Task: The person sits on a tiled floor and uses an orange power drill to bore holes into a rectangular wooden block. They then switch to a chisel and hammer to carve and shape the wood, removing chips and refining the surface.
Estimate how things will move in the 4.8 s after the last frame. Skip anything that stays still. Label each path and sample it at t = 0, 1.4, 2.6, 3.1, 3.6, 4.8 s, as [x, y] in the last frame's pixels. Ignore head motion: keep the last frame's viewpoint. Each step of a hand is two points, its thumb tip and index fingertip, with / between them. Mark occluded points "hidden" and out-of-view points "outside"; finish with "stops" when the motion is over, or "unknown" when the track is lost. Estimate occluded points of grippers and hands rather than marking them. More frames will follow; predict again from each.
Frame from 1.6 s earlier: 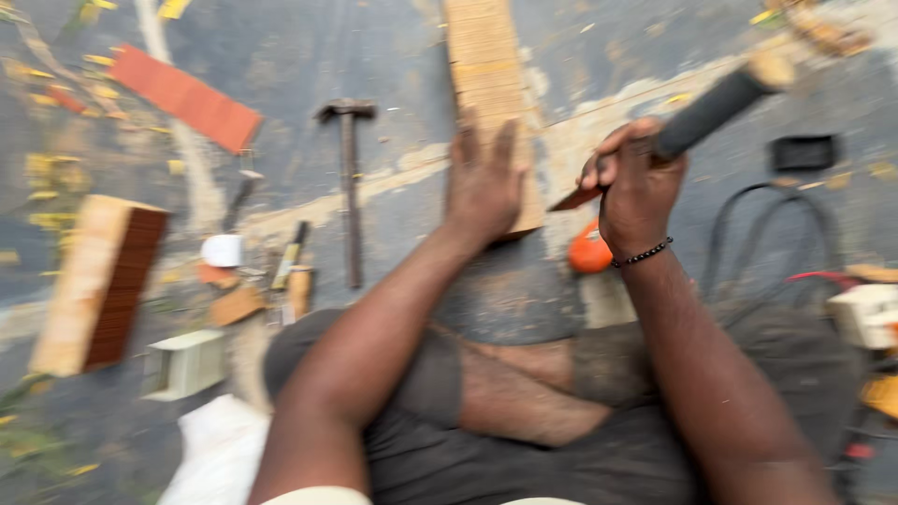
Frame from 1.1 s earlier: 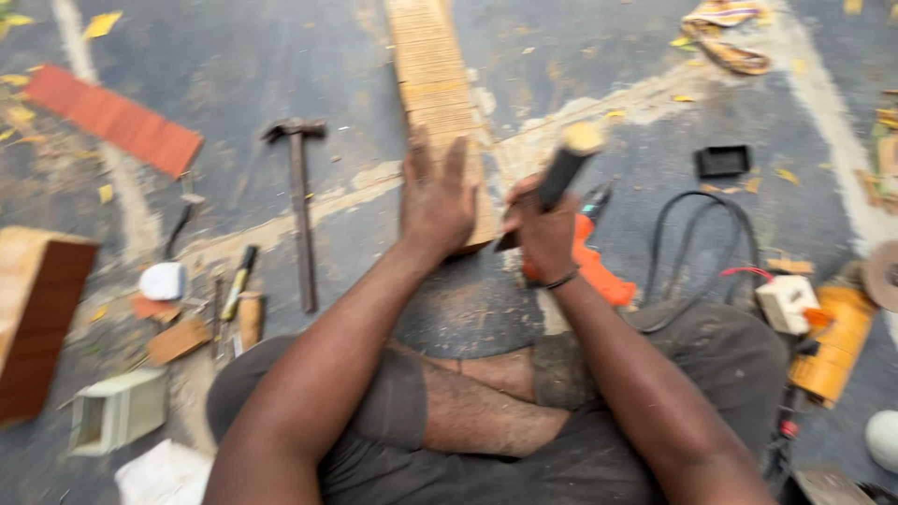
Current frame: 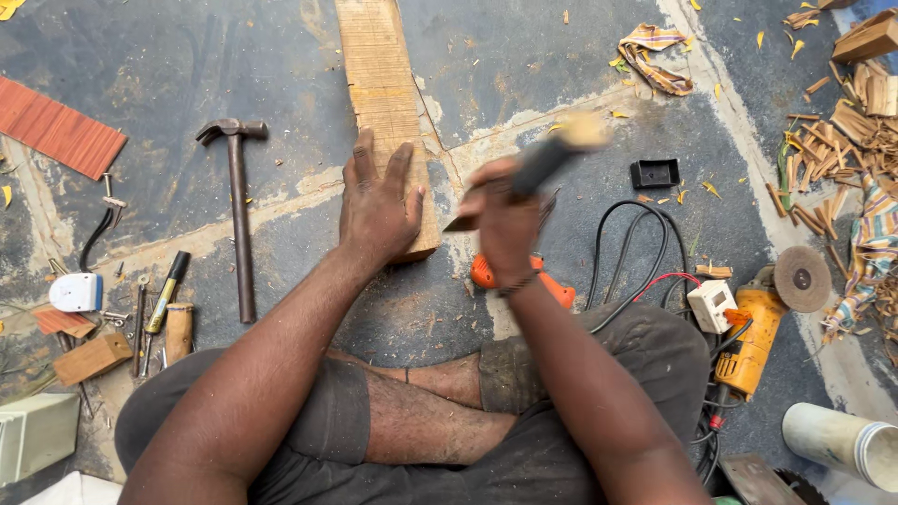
chisel with black handle: [519, 180] [548, 166] [541, 183] [524, 170] [516, 189] [498, 199]
right hand: [481, 175]/[476, 178] [522, 152]/[510, 156] [519, 167]/[503, 173] [491, 165]/[476, 174] [491, 174]/[474, 184] [477, 181]/[469, 191]

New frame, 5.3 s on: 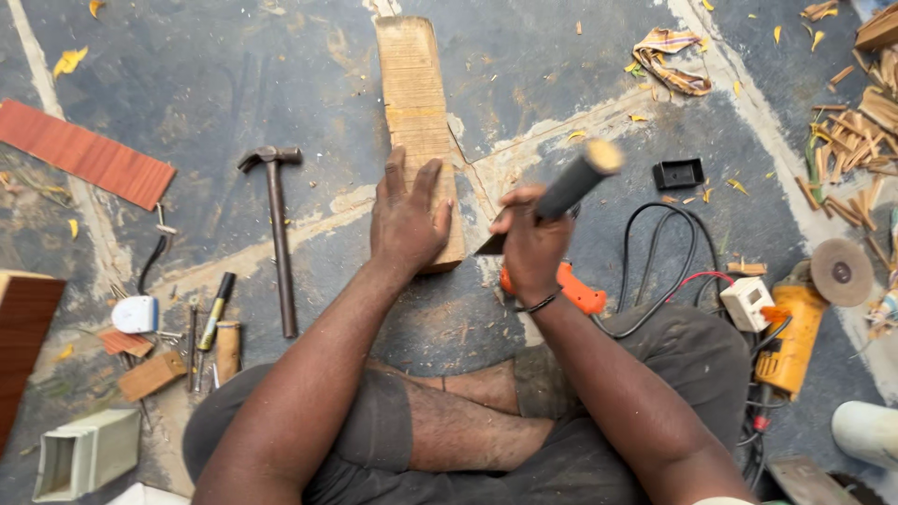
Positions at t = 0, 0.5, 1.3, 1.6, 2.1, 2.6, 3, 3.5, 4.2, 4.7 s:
chisel with black handle: [544, 208] [549, 184] [537, 190] [508, 219] [571, 183] [528, 194] [512, 201] [531, 193] [516, 192] [480, 202]
left hand: [447, 206]/[434, 159] [444, 197]/[430, 151] [444, 197]/[431, 153] [441, 199]/[428, 153] [435, 192]/[425, 154] [431, 192]/[422, 153] [431, 196]/[425, 156] [407, 183]/[415, 147] [417, 188]/[402, 180] [430, 187]/[410, 182]
right hand: [528, 187]/[517, 194] [518, 178]/[505, 188] [507, 182]/[498, 187] [483, 208]/[474, 213] [543, 175]/[525, 173] [498, 172]/[489, 158] [491, 180]/[477, 166] [517, 169]/[499, 156] [480, 182]/[467, 159] [443, 204]/[434, 188]

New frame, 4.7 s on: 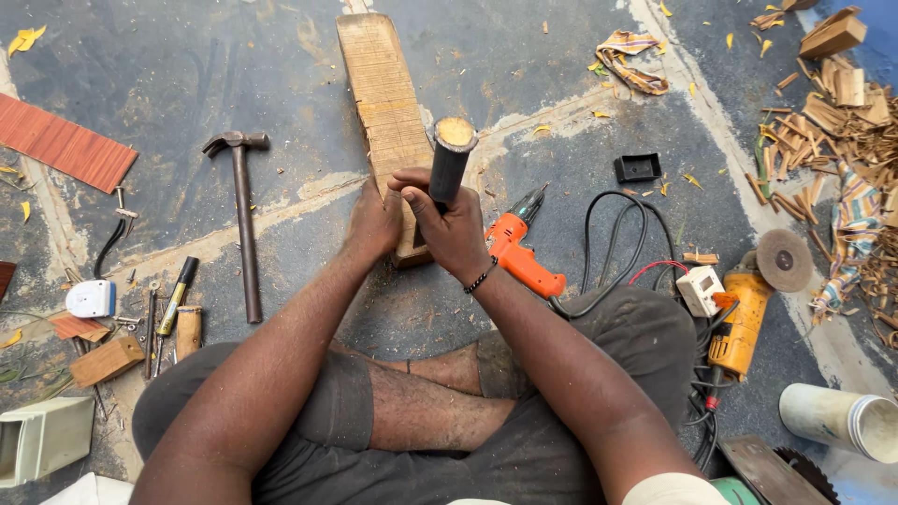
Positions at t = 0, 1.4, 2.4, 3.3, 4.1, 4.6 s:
chisel with black handle: [441, 189] [310, 146] [253, 163] [263, 125] [306, 105] [391, 143]
metal claw hammer: [244, 215] [244, 215] [244, 215] [232, 183] [338, 210] [579, 115]
left hand: [397, 181]/[378, 178] [322, 189]/[339, 201] [275, 208]/[258, 208] [265, 153]/[275, 152] [372, 202]/[383, 180] [407, 219]/[398, 199]
right hand: [405, 190]/[397, 176] [308, 371]/[314, 289] [296, 410]/[292, 321] [296, 404]/[287, 314] [409, 221]/[403, 224] [520, 215]/[517, 208]

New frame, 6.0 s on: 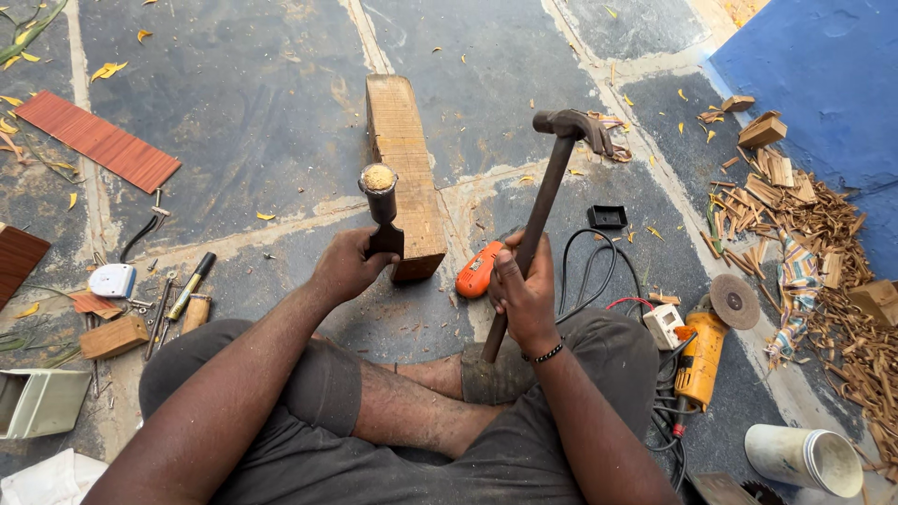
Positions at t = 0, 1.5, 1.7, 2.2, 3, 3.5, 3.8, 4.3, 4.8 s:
chisel with black handle: [383, 217] [399, 222] [401, 222] [396, 215] [401, 217] [400, 220] [398, 218] [394, 216] [404, 214]
metal claw hammer: [540, 213] [649, 148] [509, 208] [552, 234] [519, 198] [518, 209] [562, 249] [572, 247] [684, 150]
left hand: [395, 256]/[389, 250] [392, 253]/[392, 242] [389, 253]/[394, 242] [394, 251]/[394, 232] [388, 249]/[394, 234] [393, 251]/[397, 241] [396, 243]/[397, 232] [397, 243]/[391, 230] [397, 247]/[399, 226]
right hand: [506, 248]/[508, 245] [571, 166]/[563, 187] [511, 203]/[527, 203] [520, 247]/[520, 260] [527, 198]/[541, 200] [529, 200]/[541, 201] [527, 252]/[528, 262] [535, 251]/[535, 259] [608, 143]/[599, 154]

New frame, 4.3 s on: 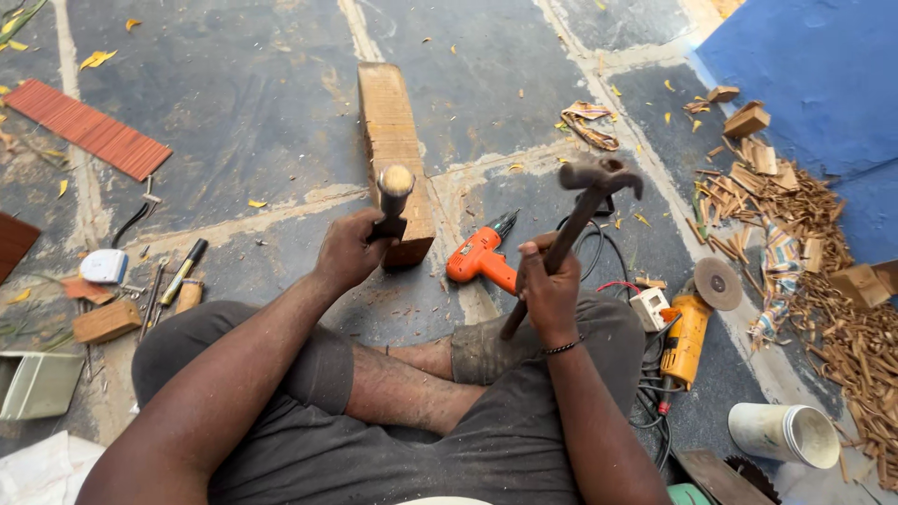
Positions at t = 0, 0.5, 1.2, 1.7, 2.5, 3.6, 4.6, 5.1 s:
chisel with black handle: [391, 209] [401, 207] [405, 210] [400, 211] [397, 207] [408, 216] stops
metal claw hammer: [565, 238] [672, 137] [514, 188] [503, 194] [539, 228] [656, 151] [556, 161] [527, 200]
left hand: [395, 236]/[388, 223] [394, 239]/[396, 219] [392, 244]/[398, 229] [395, 243]/[396, 227] [396, 235]/[392, 221] [401, 242]/[401, 226] [402, 239]/[405, 225] [399, 238]/[405, 232]
right hand: [530, 242]/[530, 251] [600, 131]/[591, 142] [526, 183]/[539, 187] [514, 191]/[531, 196] [502, 243]/[507, 252] [582, 154]/[575, 178] [553, 178]/[561, 188] [532, 205]/[546, 216]

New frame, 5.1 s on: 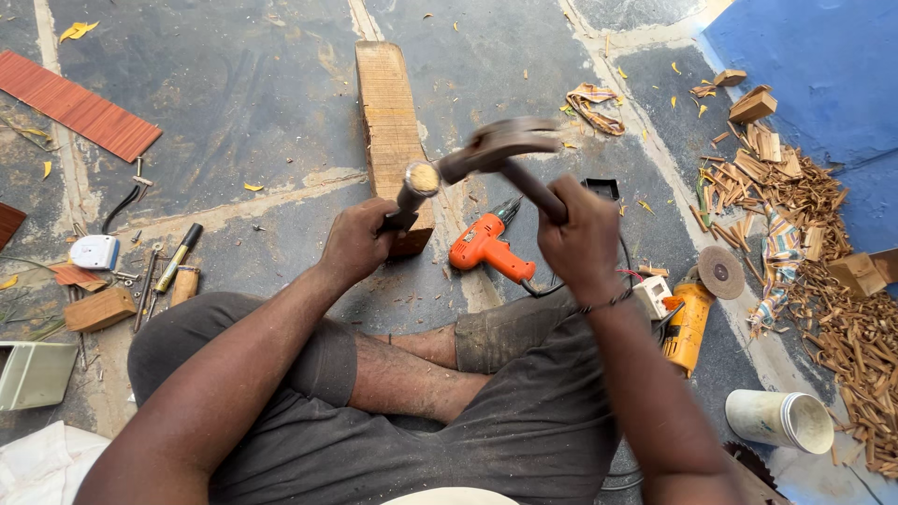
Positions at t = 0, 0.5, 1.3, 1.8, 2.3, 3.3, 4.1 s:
chisel with black handle: [408, 203] [410, 197] [416, 200] [417, 202] [369, 208] [398, 218] [269, 102]
metal claw hammer: [533, 188] [723, 242] [687, 149] [703, 142] [558, 223] [534, 212] [502, 231]
left hand: [398, 226]/[404, 219] [402, 229]/[405, 210] [404, 229]/[405, 216] [407, 229]/[410, 212] [386, 218]/[381, 209] [387, 235]/[391, 225] [309, 162]/[298, 131]
right hand: [539, 193]/[552, 204] [633, 208]/[626, 221] [587, 159]/[583, 176] [587, 161]/[588, 180] [536, 223]/[546, 234] [514, 214]/[523, 219] [487, 243]/[469, 241]

